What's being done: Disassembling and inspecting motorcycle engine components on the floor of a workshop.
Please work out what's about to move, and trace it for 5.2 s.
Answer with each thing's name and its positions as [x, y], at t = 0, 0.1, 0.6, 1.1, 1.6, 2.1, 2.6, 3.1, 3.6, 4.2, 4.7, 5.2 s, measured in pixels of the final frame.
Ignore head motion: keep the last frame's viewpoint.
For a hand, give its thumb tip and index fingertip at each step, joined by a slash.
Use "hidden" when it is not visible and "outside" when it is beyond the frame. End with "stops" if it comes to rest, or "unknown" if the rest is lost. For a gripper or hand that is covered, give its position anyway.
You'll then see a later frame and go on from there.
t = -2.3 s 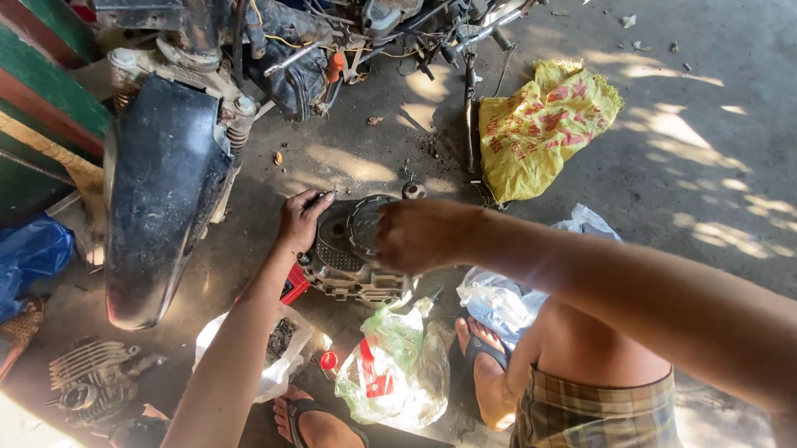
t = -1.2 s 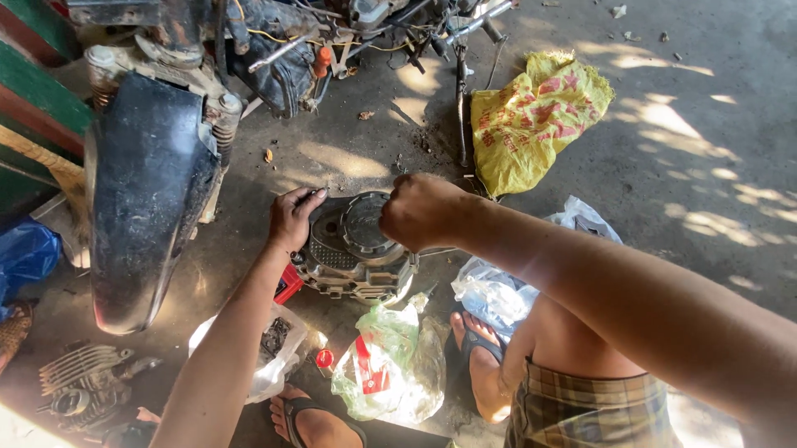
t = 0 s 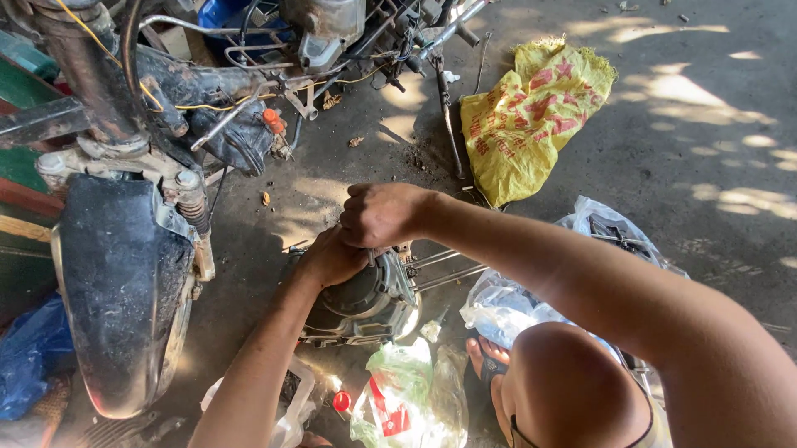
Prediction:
metal T-handle socket wrench: hidden hidden hidden hidden hidden hidden hidden [312, 232] [312, 225] [297, 236] [277, 245] [356, 320]
left hand: [361, 248]/[364, 247] [369, 249]/[369, 244] [375, 254]/[367, 245] [393, 255]/[362, 244] [370, 244]/[366, 239] [352, 238]/[350, 239] [344, 242]/[342, 229] [348, 235]/[332, 226] [351, 232]/[340, 236] [315, 254]/[312, 239] [303, 447]/[275, 420] [275, 411]/[269, 408]
right hand: [358, 236]/[357, 232] [357, 237]/[355, 235] [355, 262]/[365, 245] [351, 253]/[371, 241] [328, 243]/[332, 221] [301, 237]/[310, 218] [296, 256]/[305, 240] [325, 207]/[339, 215] [311, 204]/[330, 208] [316, 223]/[331, 229] [231, 222]/[273, 226] [304, 277]/[349, 278]

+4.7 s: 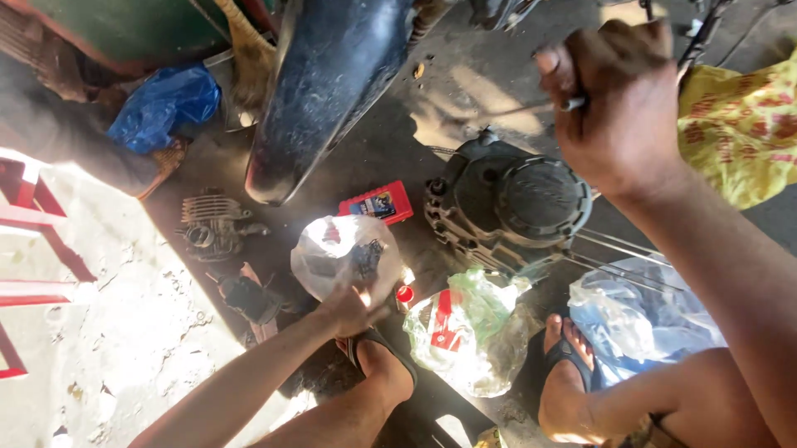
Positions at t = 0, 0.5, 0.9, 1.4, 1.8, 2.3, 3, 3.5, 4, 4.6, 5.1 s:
grey motorcycle engine crankcase with long studs: [508, 209] [508, 209] [508, 209] [508, 209] [508, 209] [508, 209] [508, 209] [514, 163] [504, 167] [514, 175] [524, 172]
metal T-handle socket wrench: [574, 105] [538, 230] [523, 238] [514, 260] hidden hidden hidden hidden hidden hidden hidden
left hand: [388, 306]/[370, 271] [353, 264]/[349, 259] [355, 260]/[352, 253] [351, 258]/[349, 249] [364, 256]/[359, 248] [389, 265]/[377, 262] [601, 197]/[682, 150] [536, 202]/[591, 108] [531, 202]/[578, 108] [578, 156]/[544, 68] [579, 136]/[558, 70]
right hand: [551, 49]/[583, 80] [511, 160]/[549, 186] [481, 180]/[511, 188] [481, 222]/[490, 219] [475, 310]/[481, 305] [509, 308]/[510, 310] [650, 194]/[618, 183] [600, 204]/[575, 211] [598, 198]/[565, 201] [568, 223]/[562, 217] [560, 216]/[569, 214]

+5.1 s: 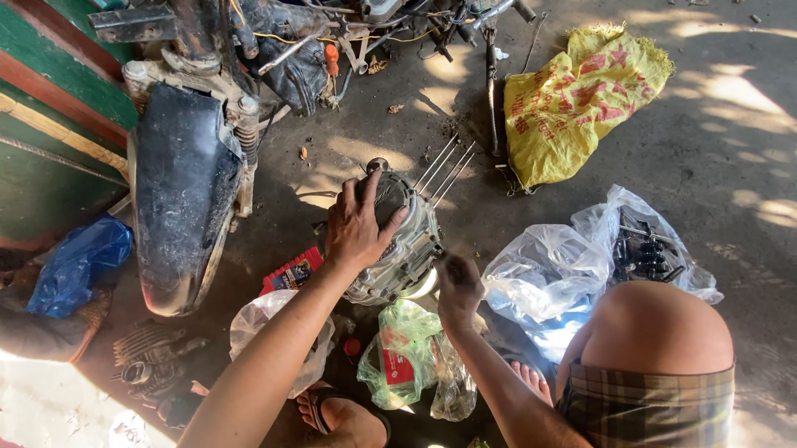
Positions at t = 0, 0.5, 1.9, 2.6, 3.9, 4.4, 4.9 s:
right hand: [438, 265]/[444, 261] [441, 258]/[440, 265] [438, 254]/[440, 258] [438, 256]/[440, 260] [445, 249]/[426, 265] [448, 245]/[429, 277] [445, 245]/[432, 274]

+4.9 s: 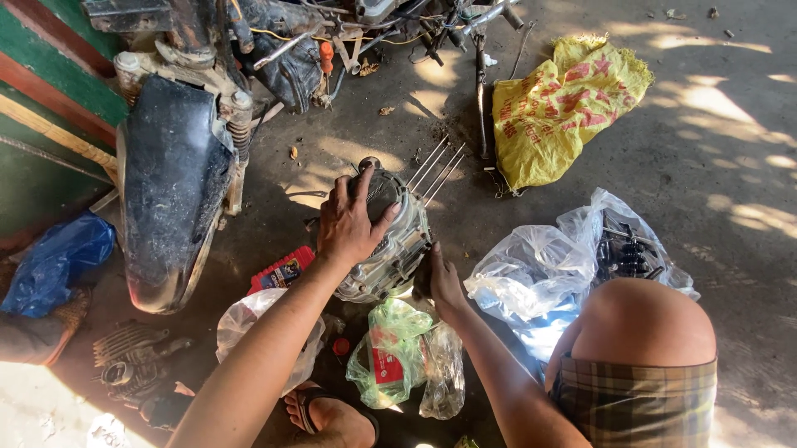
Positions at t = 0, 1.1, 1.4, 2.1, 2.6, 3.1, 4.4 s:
grey motorcycle engine crankcase with long studs: [384, 239] [381, 241] [380, 241] [381, 241] [378, 241] [393, 244] [411, 241]
right hand: [437, 243]/[424, 273] [430, 248]/[425, 262] [423, 253]/[429, 269] [428, 247]/[428, 260] [430, 247]/[418, 266] [537, 144]/[536, 140] [617, 295]/[625, 281]

